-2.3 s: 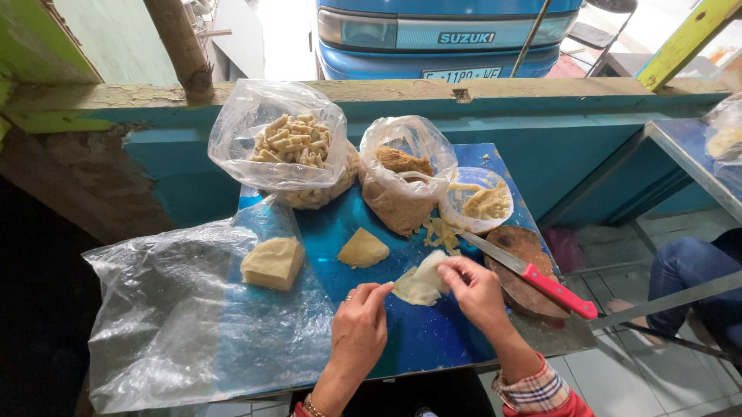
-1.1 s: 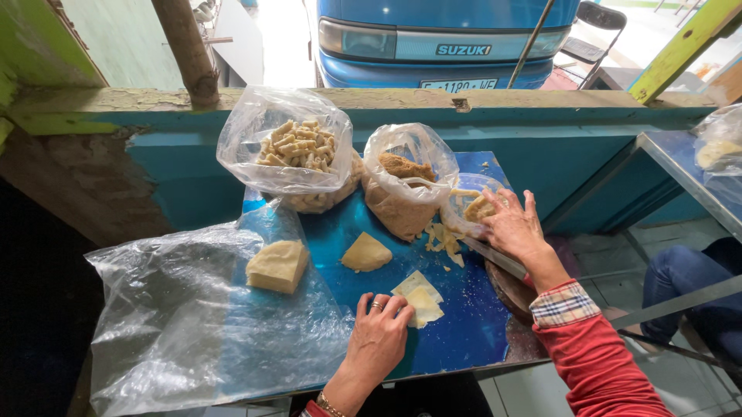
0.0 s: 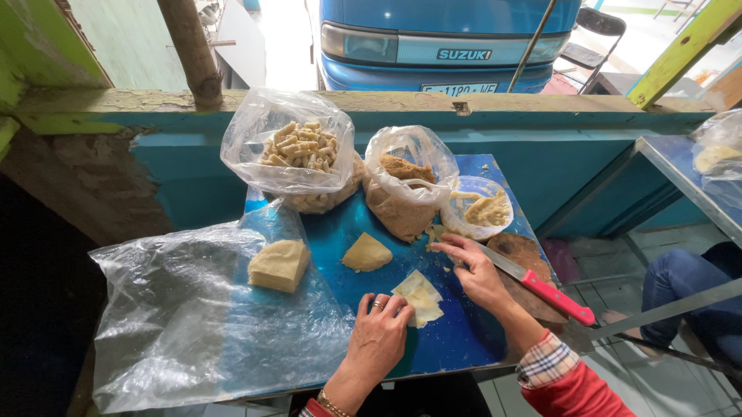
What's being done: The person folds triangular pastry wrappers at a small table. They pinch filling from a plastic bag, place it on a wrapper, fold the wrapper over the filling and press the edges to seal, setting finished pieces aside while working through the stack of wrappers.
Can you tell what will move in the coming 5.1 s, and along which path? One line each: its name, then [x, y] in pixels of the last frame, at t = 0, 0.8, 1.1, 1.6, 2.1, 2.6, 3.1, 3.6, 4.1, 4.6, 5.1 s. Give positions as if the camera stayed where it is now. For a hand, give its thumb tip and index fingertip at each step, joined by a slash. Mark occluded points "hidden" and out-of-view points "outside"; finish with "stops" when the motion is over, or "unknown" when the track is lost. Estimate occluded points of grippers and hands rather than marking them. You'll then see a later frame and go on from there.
small plastic spoon: [422, 183] [422, 183] [422, 183] [422, 183] [422, 183] [416, 179] [424, 180] [439, 220] [429, 301] [435, 296] [421, 174]
left hand: [402, 324]/[409, 312] [402, 322]/[409, 312] [402, 322]/[408, 312] [403, 322]/[410, 312] [405, 324]/[412, 311] [404, 333]/[412, 315] [402, 333]/[410, 319] [391, 320]/[398, 311] [397, 326]/[414, 305] [394, 325]/[407, 306] [396, 317]/[391, 314]
right hand: [457, 270]/[433, 247] [479, 236]/[481, 224] [483, 234]/[484, 226] [471, 250]/[450, 239] [462, 256]/[442, 249] [421, 181]/[426, 182] [426, 171]/[426, 170] [450, 218]/[447, 218] [437, 303]/[438, 298] [444, 293]/[444, 288] [428, 158]/[427, 160]

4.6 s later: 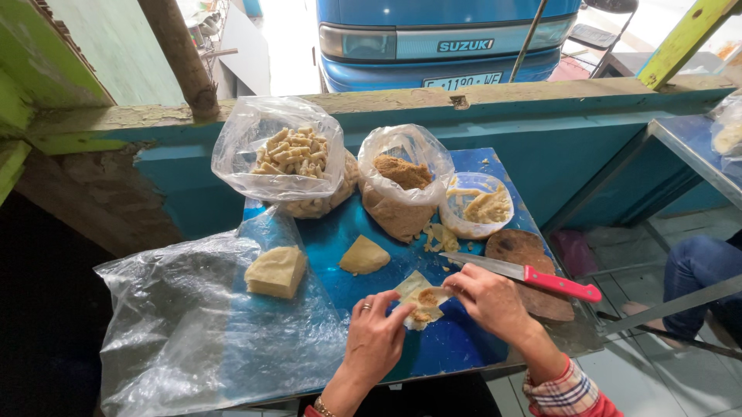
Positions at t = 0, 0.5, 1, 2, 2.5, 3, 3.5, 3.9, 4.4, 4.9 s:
small plastic spoon: [439, 294] [421, 172] [421, 181] stops
triangular pastry wrapper: [423, 313] [423, 313] [423, 313] [419, 308] [411, 305] [417, 332] [419, 329] [419, 326] [418, 328] [416, 316]
left hand: [399, 325]/[411, 305] [401, 317]/[397, 314] [405, 314]/[400, 312] [412, 313]/[413, 313] [405, 292]/[404, 293] [398, 295]/[402, 290] [416, 335]/[412, 337] [422, 338]/[418, 334] [418, 336]/[415, 334] [416, 331]/[413, 323]
right hand: [449, 290]/[449, 286] [427, 154]/[426, 157] [441, 318]/[451, 310] [423, 313]/[426, 308] [420, 312]/[420, 305] [425, 343]/[426, 337] [433, 336]/[428, 331] [425, 331]/[426, 327] [429, 337]/[427, 329] [427, 342]/[423, 315]

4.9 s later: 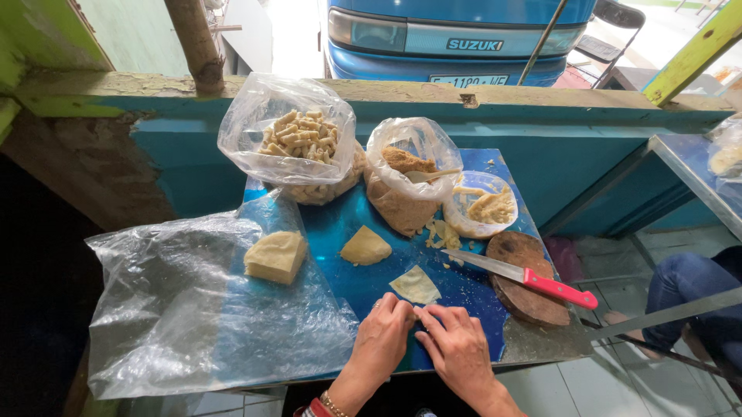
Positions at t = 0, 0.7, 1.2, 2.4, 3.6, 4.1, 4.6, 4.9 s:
small plastic spoon: [430, 175] [430, 175] hidden [445, 191] [439, 278] [448, 169] [434, 172] [434, 172]
left hand: [410, 325]/[407, 317] [408, 314]/[404, 294] [406, 307]/[404, 297] [419, 324]/[414, 308] [407, 307]/[414, 281] [398, 292]/[394, 282] [397, 282]/[391, 281] [403, 282]/[399, 280]
right hand: [420, 337]/[418, 309] [409, 141]/[408, 128] [371, 145]/[371, 137] [454, 191]/[450, 188] [446, 279]/[445, 272] [459, 165]/[456, 164] [436, 287]/[444, 282] [430, 288]/[437, 283]

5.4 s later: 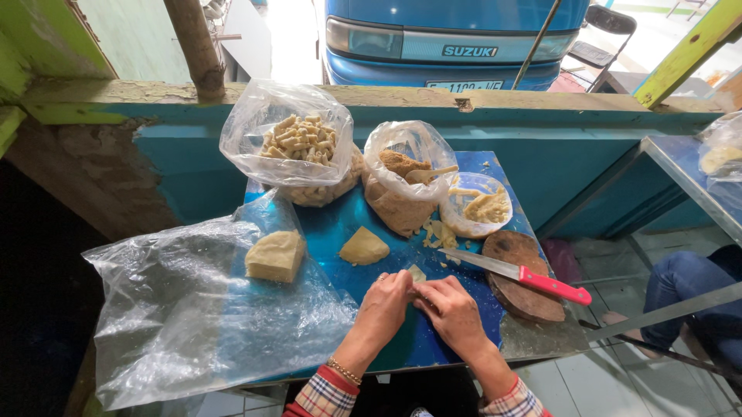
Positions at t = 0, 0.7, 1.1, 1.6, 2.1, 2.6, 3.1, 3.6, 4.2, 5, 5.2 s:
triangular pastry wrapper: [415, 280] [414, 294] [413, 292] [412, 296] [411, 293] [405, 288] [398, 212] hidden hidden hidden hidden
triangular pastry wrapper: hidden hidden hidden hidden hidden hidden hidden hidden [359, 229] [405, 287] [404, 303]
left hand: [408, 291]/[406, 286] [405, 297]/[405, 298] [408, 305]/[407, 304] [408, 302]/[405, 302] [408, 302]/[406, 301] [399, 295]/[402, 280] [397, 306]/[407, 285] [399, 305]/[407, 289] [360, 281]/[367, 248] [399, 304]/[390, 293] [406, 300]/[397, 301]
right hand: [417, 302]/[416, 286] [415, 300]/[419, 295] [417, 304]/[417, 300] [418, 310]/[418, 305] [418, 307]/[417, 298] [413, 308]/[411, 280] [413, 222]/[402, 210] [365, 241]/[364, 233] [364, 227]/[363, 227] [418, 291]/[411, 287] [414, 305]/[405, 298]

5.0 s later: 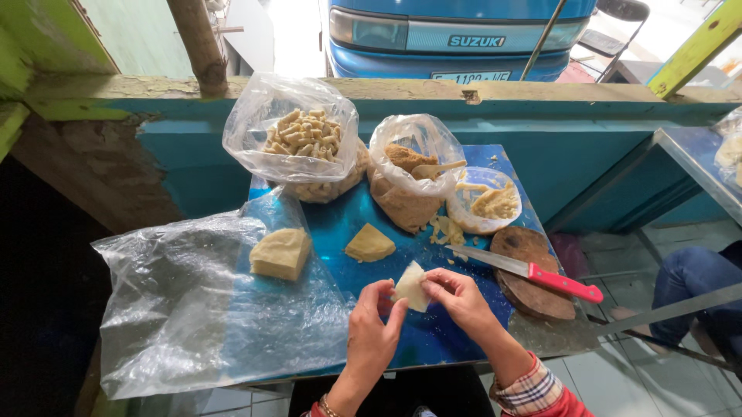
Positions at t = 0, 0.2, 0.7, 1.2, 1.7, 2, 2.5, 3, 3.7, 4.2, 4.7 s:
triangular pastry wrapper: [412, 284] [411, 300] [434, 263] [417, 290] stops
triangular pastry wrapper: [408, 291] [408, 302] [359, 288] [400, 298] [429, 324] [420, 317] stops
left hand: [405, 300]/[397, 289] [413, 296]/[404, 297] [351, 285]/[357, 284] [388, 299]/[396, 296] [409, 326]/[404, 322] [403, 320]/[402, 318] [406, 319]/[404, 317] [406, 318]/[409, 305] [409, 319]/[413, 298] [409, 311]/[406, 305] [412, 310]/[408, 302]
right hand: [425, 287]/[417, 283] [420, 301]/[412, 294] [445, 278]/[437, 265] [439, 301]/[423, 291] [439, 318]/[436, 313] [428, 312]/[429, 304] [486, 235]/[489, 218] [483, 234]/[482, 220] [445, 293]/[417, 274] [453, 314]/[419, 299] [460, 192]/[463, 175]

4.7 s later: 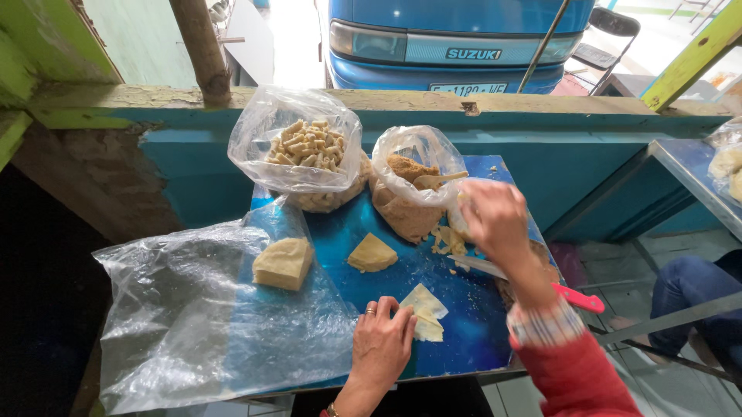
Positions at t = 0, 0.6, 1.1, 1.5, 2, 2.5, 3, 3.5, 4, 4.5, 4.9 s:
small plastic spoon: [438, 180] [436, 185] [442, 178] [449, 172] [451, 224] [431, 319] [430, 321] [429, 320] [451, 186] [432, 183] [432, 183]
left hand: [413, 321]/[409, 313] [410, 328]/[410, 303] [408, 328]/[402, 317] [407, 328]/[401, 327] [404, 328]/[399, 321] [401, 329]/[395, 325] [416, 331]/[415, 327] [409, 337]/[410, 329] [409, 335]/[411, 328] [412, 337]/[411, 331] [413, 337]/[411, 334]
right hand: [460, 203]/[463, 186] [438, 185]/[446, 179] [447, 163]/[447, 161] [454, 166]/[457, 165] [461, 218]/[457, 217] [444, 319]/[444, 313] [446, 326]/[438, 314] [447, 323]/[442, 314] [467, 183]/[468, 180] [441, 333]/[446, 324] [434, 337]/[435, 325]

